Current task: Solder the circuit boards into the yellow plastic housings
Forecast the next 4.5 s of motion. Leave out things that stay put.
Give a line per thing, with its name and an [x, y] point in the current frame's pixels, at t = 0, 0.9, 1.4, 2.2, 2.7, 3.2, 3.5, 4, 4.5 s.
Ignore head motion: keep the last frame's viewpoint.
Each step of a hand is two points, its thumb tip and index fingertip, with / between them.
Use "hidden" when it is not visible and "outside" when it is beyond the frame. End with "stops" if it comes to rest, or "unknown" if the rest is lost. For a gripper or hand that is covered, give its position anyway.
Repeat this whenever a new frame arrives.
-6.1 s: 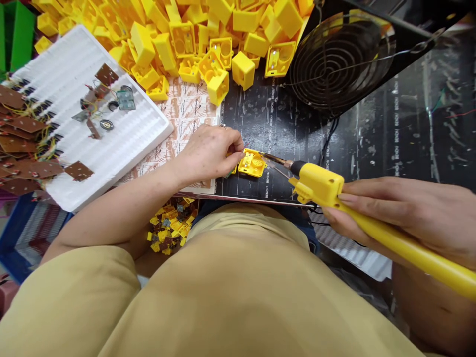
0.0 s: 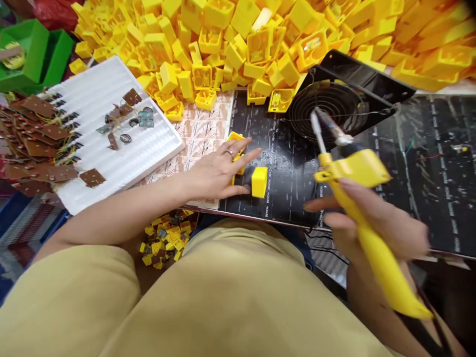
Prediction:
yellow soldering gun: [356, 174] [293, 177] [315, 157] [304, 167] [258, 162] [299, 167] [307, 167] stops
yellow plastic housing: [260, 181] [274, 194] [266, 190] [277, 194] [261, 194] [279, 200] stops
yellow plastic housing: [238, 165] [237, 167] [237, 167] [244, 182] [243, 190] [272, 194] stops
yellow plastic housing: hidden [211, 182] [211, 194] [212, 189] [213, 186] [250, 186] stops
yellow plastic housing: [236, 142] [236, 142] [236, 142] [236, 142] [236, 142] [236, 142] [231, 147] [230, 178] [230, 178]
left hand: [249, 192]/[256, 148] [204, 176]/[211, 169] [206, 197]/[223, 187] [242, 189]/[244, 152] [212, 197]/[213, 161] [224, 154]/[224, 139] [227, 156]/[237, 132] [159, 118]/[161, 121] [126, 95]/[122, 96]
right hand: [305, 209]/[306, 189] [270, 205]/[270, 195] [276, 190]/[277, 177] [272, 204]/[276, 185] [246, 204]/[242, 184] [266, 205]/[270, 184] [282, 193]/[276, 185] [281, 193]/[277, 184] [287, 187]/[280, 173]

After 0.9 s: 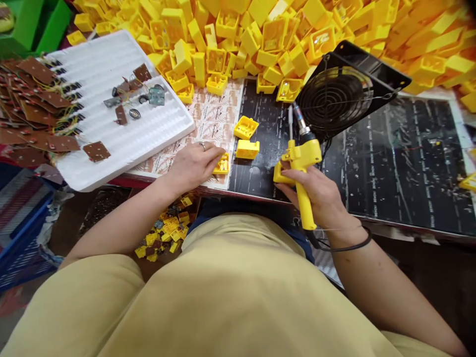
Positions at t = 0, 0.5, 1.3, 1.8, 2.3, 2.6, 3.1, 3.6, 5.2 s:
yellow soldering gun: [303, 156] [326, 134] [314, 147] [270, 141] [310, 146] [317, 145] [320, 149] [321, 144] hidden
yellow plastic housing: [283, 174] [277, 169] [286, 173] [272, 172] [289, 178] [292, 178] [289, 179] [291, 179] [303, 177]
yellow plastic housing: [247, 149] [247, 149] [253, 164] [253, 170] [282, 172] stops
yellow plastic housing: [221, 164] [221, 174] [222, 170] [222, 168] [260, 166] stops
yellow plastic housing: [245, 127] [245, 127] [245, 127] [245, 127] [245, 127] [240, 132] [239, 161] stops
left hand: [216, 156]/[220, 151] [217, 176]/[232, 169] [252, 170]/[254, 135] [221, 179]/[223, 142] [236, 135]/[234, 123] [237, 140]/[246, 118] [173, 94]/[172, 100] [138, 69]/[133, 70] [211, 164]/[211, 168]
right hand: [278, 185]/[281, 173] [287, 169]/[289, 155] [280, 184]/[286, 164] [256, 184]/[254, 162] [274, 186]/[282, 162] [291, 172]/[287, 163] [288, 174]/[289, 161] [295, 168]/[294, 148] unknown

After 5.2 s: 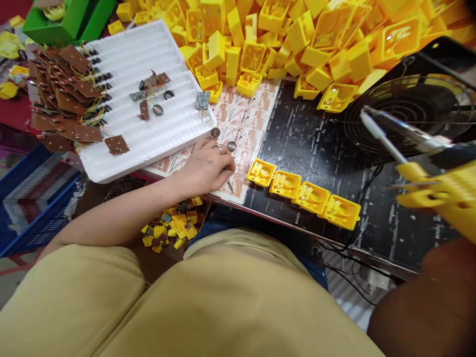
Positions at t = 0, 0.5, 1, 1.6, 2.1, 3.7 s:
yellow soldering gun: hidden hidden [401, 207] [379, 201] [357, 195] [313, 212]
green circuit board with buzzer: [225, 159] [224, 164] [222, 170] [236, 173] [236, 171] [238, 179]
left hand: [229, 171]/[228, 174] [234, 169]/[237, 165] [227, 166]/[225, 168] [246, 162]/[250, 164] [245, 160]/[246, 163] [249, 166]/[248, 171]

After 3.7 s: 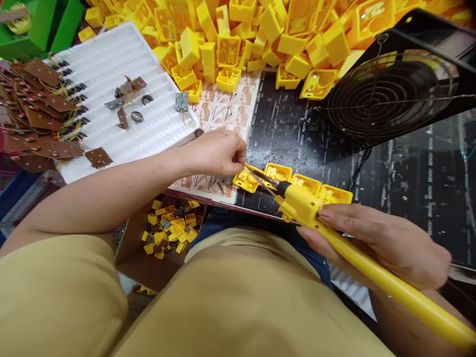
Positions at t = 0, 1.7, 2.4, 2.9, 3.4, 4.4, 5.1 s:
yellow soldering gun: [303, 206] [313, 209] [298, 216] [314, 212] [332, 187] [406, 90] [312, 143]
yellow plastic housing: [306, 185] [306, 185] [306, 185] [306, 185] [306, 185] [322, 191] [302, 186]
green circuit board with buzzer: [227, 179] [226, 186] [226, 189] [226, 192] [225, 189] [223, 184] [223, 184]
green circuit board with buzzer: [182, 101] [182, 101] [182, 101] [182, 101] [182, 101] [264, 145] [249, 162]
left hand: [236, 165]/[236, 171] [229, 174]/[227, 178] [227, 174]/[228, 180] [227, 177]/[229, 183] [231, 178]/[233, 177] [282, 151]/[274, 143] [254, 164]/[258, 168]
right hand: [305, 227]/[311, 221] [319, 233]/[317, 209] [301, 241]/[310, 239] [315, 244]/[328, 238] unknown

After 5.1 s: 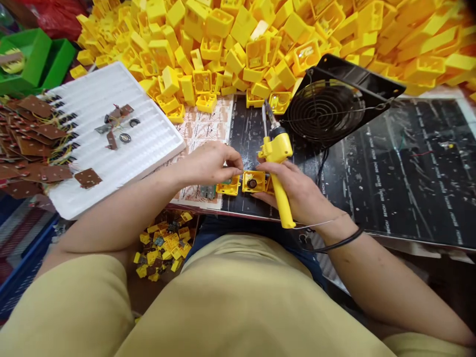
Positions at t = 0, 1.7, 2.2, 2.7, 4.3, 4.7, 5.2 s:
yellow soldering gun: [277, 150] hidden [294, 204] [332, 195] [306, 205] [339, 193] [381, 178]
yellow plastic housing: [274, 185] [283, 190] stops
green circuit board with buzzer: [232, 171] hidden hidden hidden hidden hidden [203, 142]
left hand: [234, 172]/[239, 174] [240, 168]/[239, 169] [242, 170]/[240, 171] [242, 171]/[239, 172] [238, 179]/[241, 181] [237, 178]/[240, 182] [242, 196]/[258, 166]

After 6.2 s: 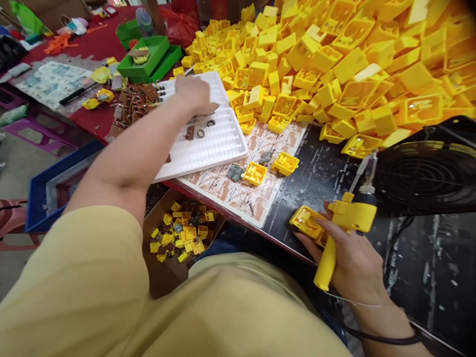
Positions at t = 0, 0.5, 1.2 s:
yellow soldering gun: [351, 216] [361, 217] [372, 225]
yellow plastic housing: [326, 236] [333, 238] [341, 250]
yellow plastic housing: [306, 221] [312, 219] [320, 234]
brown circuit board with wired parts: [210, 109] [273, 105] [284, 183]
left hand: [225, 111]/[210, 107] [277, 95]/[281, 95] [275, 206]/[274, 202]
right hand: [301, 231]/[312, 215] [303, 230]/[317, 215] [306, 248]/[324, 230]

